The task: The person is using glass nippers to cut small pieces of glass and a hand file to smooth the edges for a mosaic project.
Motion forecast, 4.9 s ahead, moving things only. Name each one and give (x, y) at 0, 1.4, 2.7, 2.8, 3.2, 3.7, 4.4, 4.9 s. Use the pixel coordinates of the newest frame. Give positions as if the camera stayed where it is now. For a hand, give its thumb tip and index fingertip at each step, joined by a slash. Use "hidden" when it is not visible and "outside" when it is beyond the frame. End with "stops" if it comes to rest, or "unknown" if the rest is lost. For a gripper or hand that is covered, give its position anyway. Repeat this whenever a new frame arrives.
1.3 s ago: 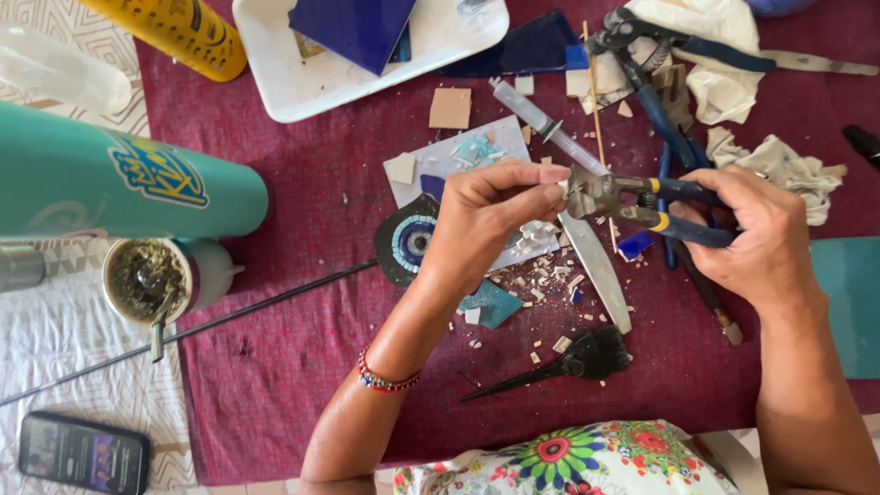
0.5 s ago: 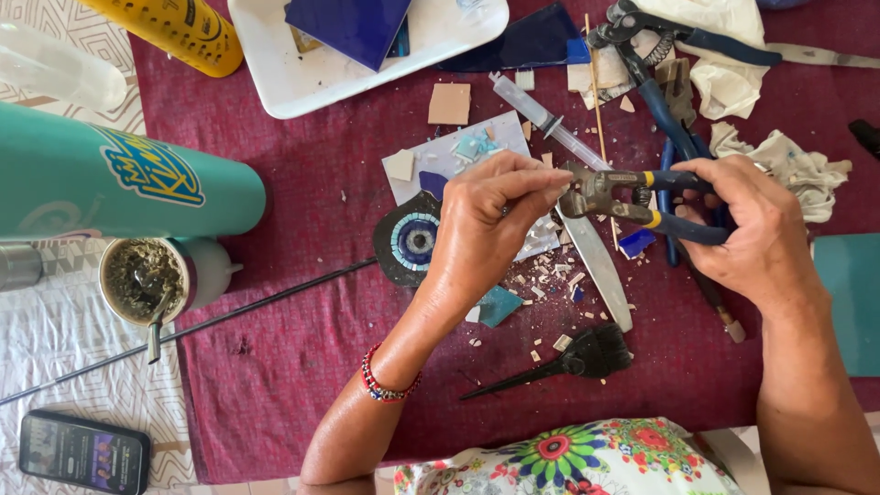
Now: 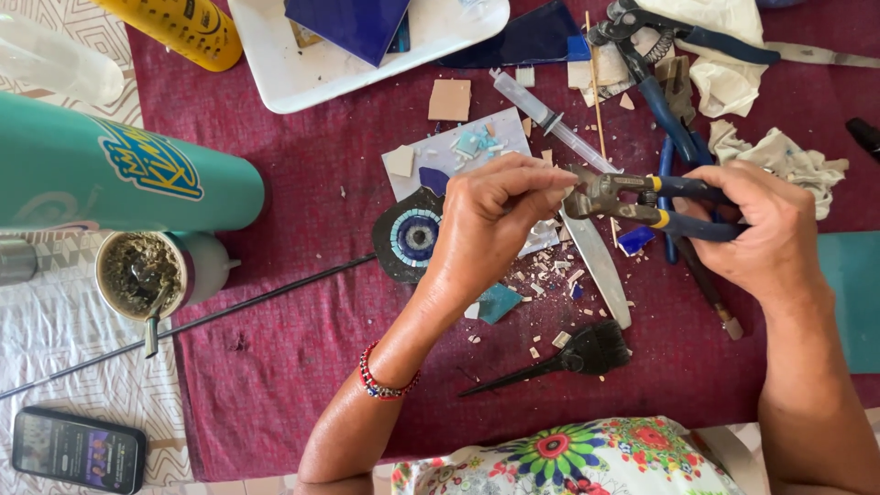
left hand: (564, 189)/(574, 184) (544, 188)/(558, 186) (558, 193)/(563, 183) (562, 192)/(563, 184) (559, 193)/(554, 183) (560, 191)/(557, 191) (558, 193)/(560, 192) (565, 192)/(562, 165)
right hand: (676, 191)/(688, 182) (687, 196)/(677, 164) (677, 196)/(692, 171) (675, 196)/(689, 172) (669, 201)/(678, 166) (672, 205)/(674, 168) (665, 213)/(668, 171) (670, 208)/(680, 179)

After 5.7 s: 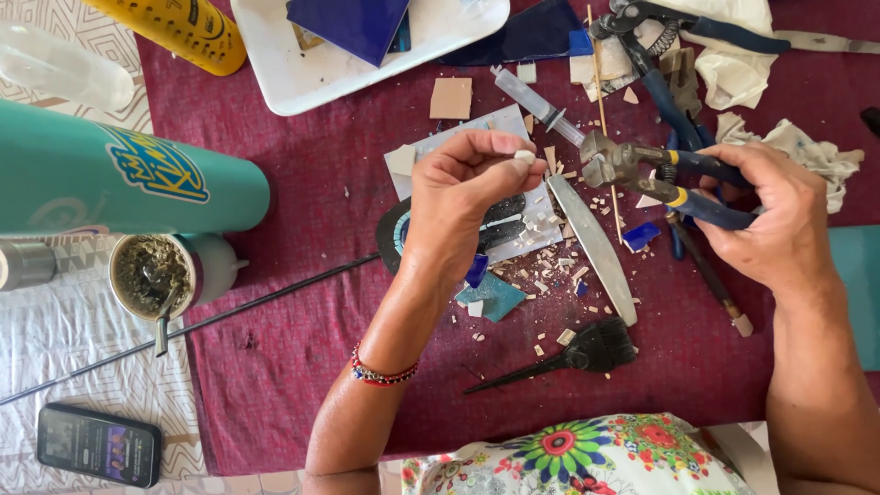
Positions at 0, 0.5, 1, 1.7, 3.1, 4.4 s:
nippers with blue and yellow handles: (664, 175) (652, 183) stops
small white tile piece: (524, 157) (555, 165) (560, 172) (563, 169) (570, 172) (560, 163)
left hand: (527, 161)/(520, 150) (551, 170)/(552, 160) (556, 175)/(548, 175) (556, 177)/(539, 177) (561, 178)/(541, 188) (553, 168)/(551, 162)
right hand: (700, 183)/(701, 159) (684, 193)/(688, 163) (667, 198)/(680, 169) (668, 203)/(675, 167) (668, 212)/(672, 178) (676, 198)/(675, 175)

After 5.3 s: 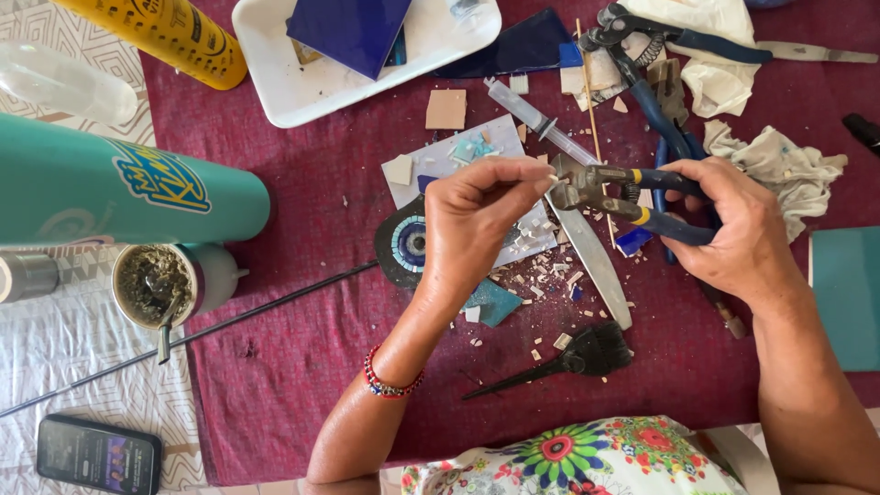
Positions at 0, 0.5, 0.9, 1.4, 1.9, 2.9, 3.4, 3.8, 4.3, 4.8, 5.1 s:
nippers with blue and yellow handles: (631, 195) (631, 201) (629, 197) (635, 198) (632, 159) (647, 165) stops
long gray hand file: (595, 258) (595, 258) (595, 258) (595, 258) (595, 258) (601, 233) (598, 239) (600, 251) (640, 233) (572, 271) (586, 280)
small white tile piece: (553, 179) (554, 186) (554, 180) (551, 180) (538, 168) (503, 190) (537, 216) (539, 221) (544, 228) hidden hidden
left hand: (546, 184)/(546, 173) (548, 188)/(548, 182) (547, 184)/(543, 175) (548, 184)/(541, 173) (533, 172)/(534, 160) (504, 200)/(494, 172) (539, 223)/(532, 209) (540, 229)/(532, 220) (548, 239)/(501, 199) (557, 262)/(496, 190) (563, 272)/(509, 187)
right hand: (650, 215)/(663, 173) (663, 208)/(664, 186) (659, 219)/(663, 180) (649, 222)/(666, 191) (617, 227)/(669, 159) (614, 236)/(625, 245) (600, 244)/(610, 240) (600, 250)/(608, 230) (656, 248)/(657, 218) (581, 273)/(562, 261) (601, 281)/(575, 269)

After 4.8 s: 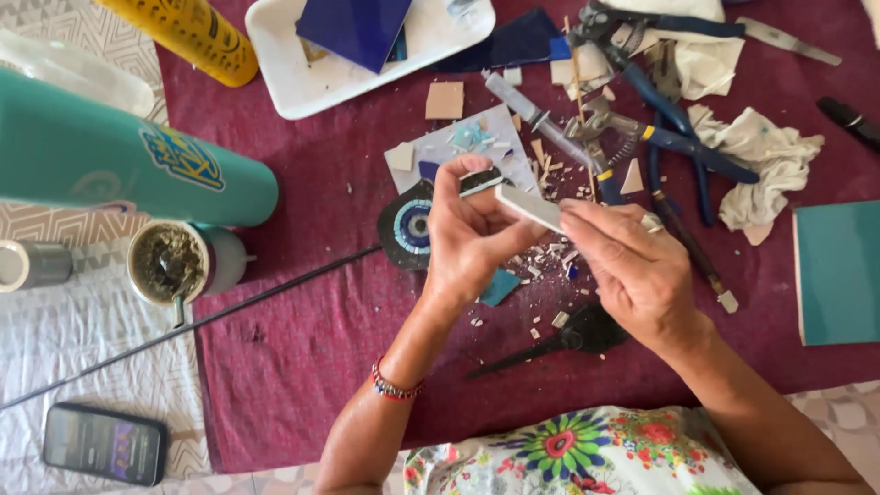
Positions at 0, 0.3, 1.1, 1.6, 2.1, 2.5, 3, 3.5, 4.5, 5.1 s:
long gray hand file: (557, 217) (570, 225) (571, 224) (571, 222) (639, 212) (594, 216) (585, 221) (628, 202) (605, 208) (597, 210)
small white tile piece: hidden hidden hidden hidden (543, 211) (562, 229) (555, 223) (547, 218) hidden hidden
left hand: (547, 228)/(489, 165) (553, 238)/(501, 163) (559, 246)/(518, 162) (576, 249)/(533, 173) (540, 221)/(487, 164) (557, 240)/(505, 185) (570, 248)/(521, 187) (546, 228)/(494, 170) (561, 245)/(500, 186) (565, 249)/(515, 176)
right hand: (570, 236)/(551, 224) (588, 243)/(564, 233) (588, 243)/(569, 229) (584, 244)/(568, 228) (645, 239)/(645, 200) (609, 217)/(591, 216) (594, 215)/(571, 221) (630, 219)/(612, 187) (592, 216)/(579, 226) (598, 216)/(591, 231)

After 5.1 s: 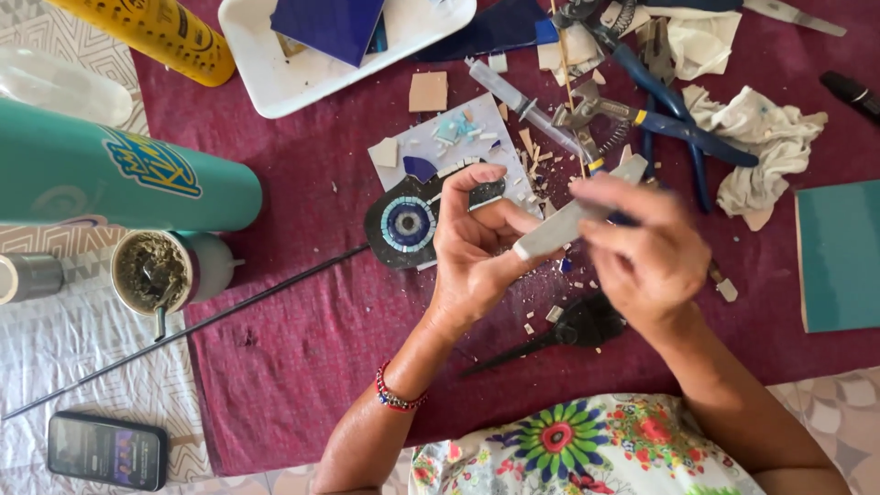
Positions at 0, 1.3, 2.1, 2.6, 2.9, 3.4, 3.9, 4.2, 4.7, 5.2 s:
long gray hand file: (580, 210) (578, 220) (598, 228) (560, 191) (521, 183) (517, 187) (516, 194) (531, 175) (531, 173) (529, 185)
small white tile piece: hidden hidden (557, 252) (526, 237) (505, 227) hidden hidden hidden hidden hidden
left hand: (554, 248)/(500, 173) (552, 255)/(512, 170) (552, 263)/(514, 175) (532, 255)/(483, 176) (506, 240)/(449, 161) (503, 235)/(445, 159) (502, 232)/(452, 159) (512, 235)/(457, 161) stops
right hand: (586, 213)/(579, 229) (585, 221)/(576, 235) (592, 254)/(596, 259) (562, 213)/(555, 236) (546, 185)/(534, 204) (540, 189)/(529, 212) (530, 214)/(528, 221) (532, 178)/(533, 187) (539, 183)/(536, 185) (535, 187)/(538, 207)

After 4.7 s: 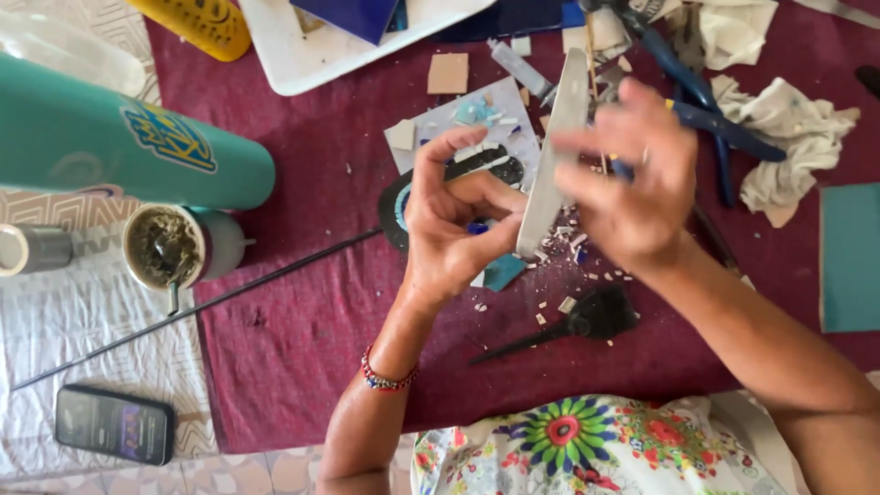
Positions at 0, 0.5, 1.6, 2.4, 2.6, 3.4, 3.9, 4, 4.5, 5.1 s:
long gray hand file: (557, 154) (553, 167) (564, 142) (574, 140) (560, 148) (597, 108) (554, 152) (565, 145) (554, 167) (562, 148)
left hand: (532, 217)/(481, 139) (530, 216)/(483, 141) (529, 213)/(483, 136) (529, 216)/(483, 135) (532, 214)/(485, 136) (517, 183)/(512, 180) (541, 210)/(493, 130) (540, 218)/(494, 130) (541, 214)/(499, 120) (539, 214)/(502, 124)
right hand: (565, 164)/(561, 166) (559, 169)/(561, 190) (555, 152)/(561, 156) (571, 142)/(579, 155) (562, 150)/(565, 164) (625, 96)/(610, 116) (553, 160)/(560, 161) (564, 153)/(568, 161) (562, 199)/(547, 201) (569, 158)/(557, 166)

